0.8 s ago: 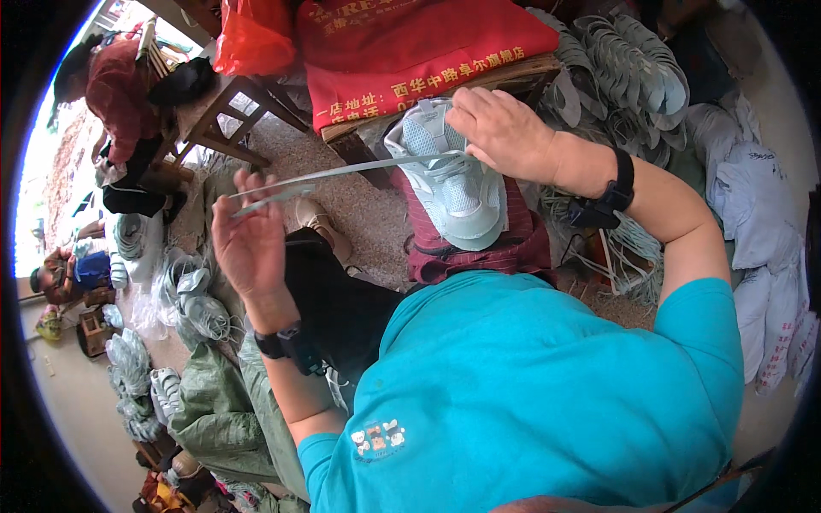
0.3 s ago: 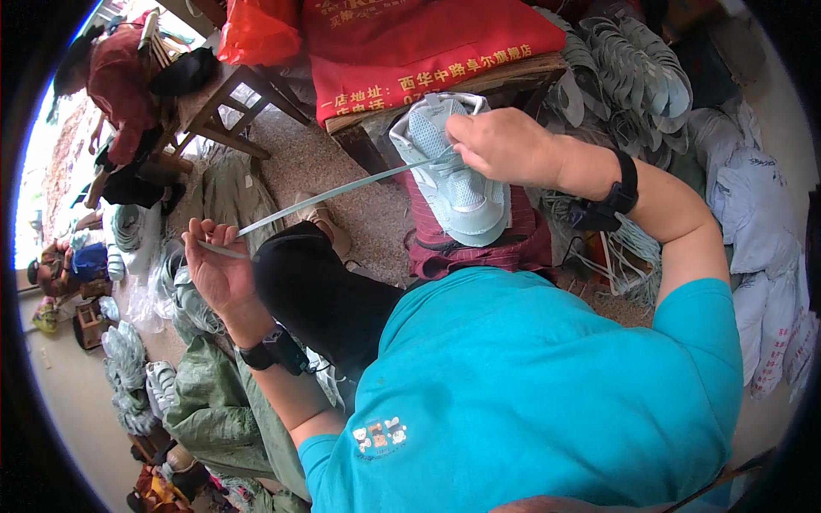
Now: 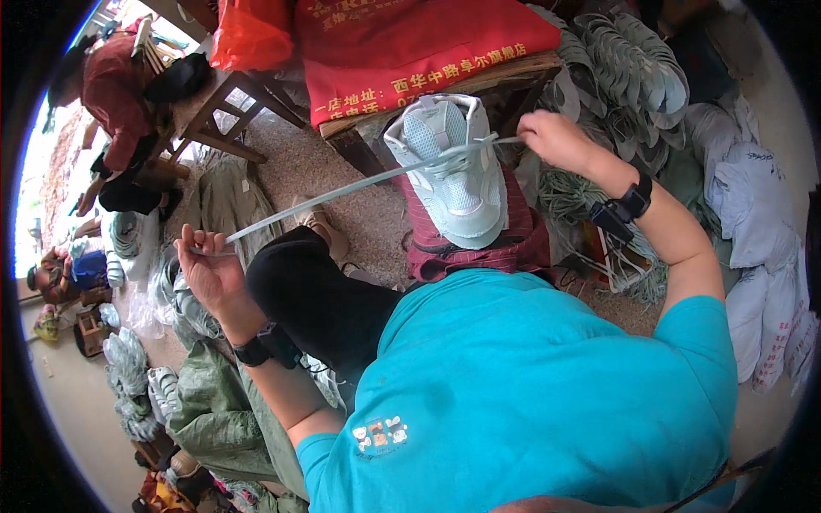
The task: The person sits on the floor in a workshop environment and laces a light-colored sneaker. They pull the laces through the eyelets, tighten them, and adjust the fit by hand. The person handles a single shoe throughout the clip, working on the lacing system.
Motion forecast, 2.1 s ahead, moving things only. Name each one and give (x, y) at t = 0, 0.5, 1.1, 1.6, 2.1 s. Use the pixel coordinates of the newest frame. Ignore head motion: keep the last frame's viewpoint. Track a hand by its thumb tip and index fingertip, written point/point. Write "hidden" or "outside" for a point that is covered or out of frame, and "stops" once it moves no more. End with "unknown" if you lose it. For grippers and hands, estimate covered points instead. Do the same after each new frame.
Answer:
light blue-grey shoelace: (391, 173) (423, 165) (436, 165) stops
left hand: (175, 241)/(185, 230) (369, 163)/(372, 149) (411, 175)/(419, 186) (414, 171)/(417, 185) (409, 176)/(410, 186)
right hand: (518, 138)/(514, 131) (485, 142)/(477, 127) (442, 128)/(445, 126) (463, 138)/(459, 133) (457, 136)/(448, 121)

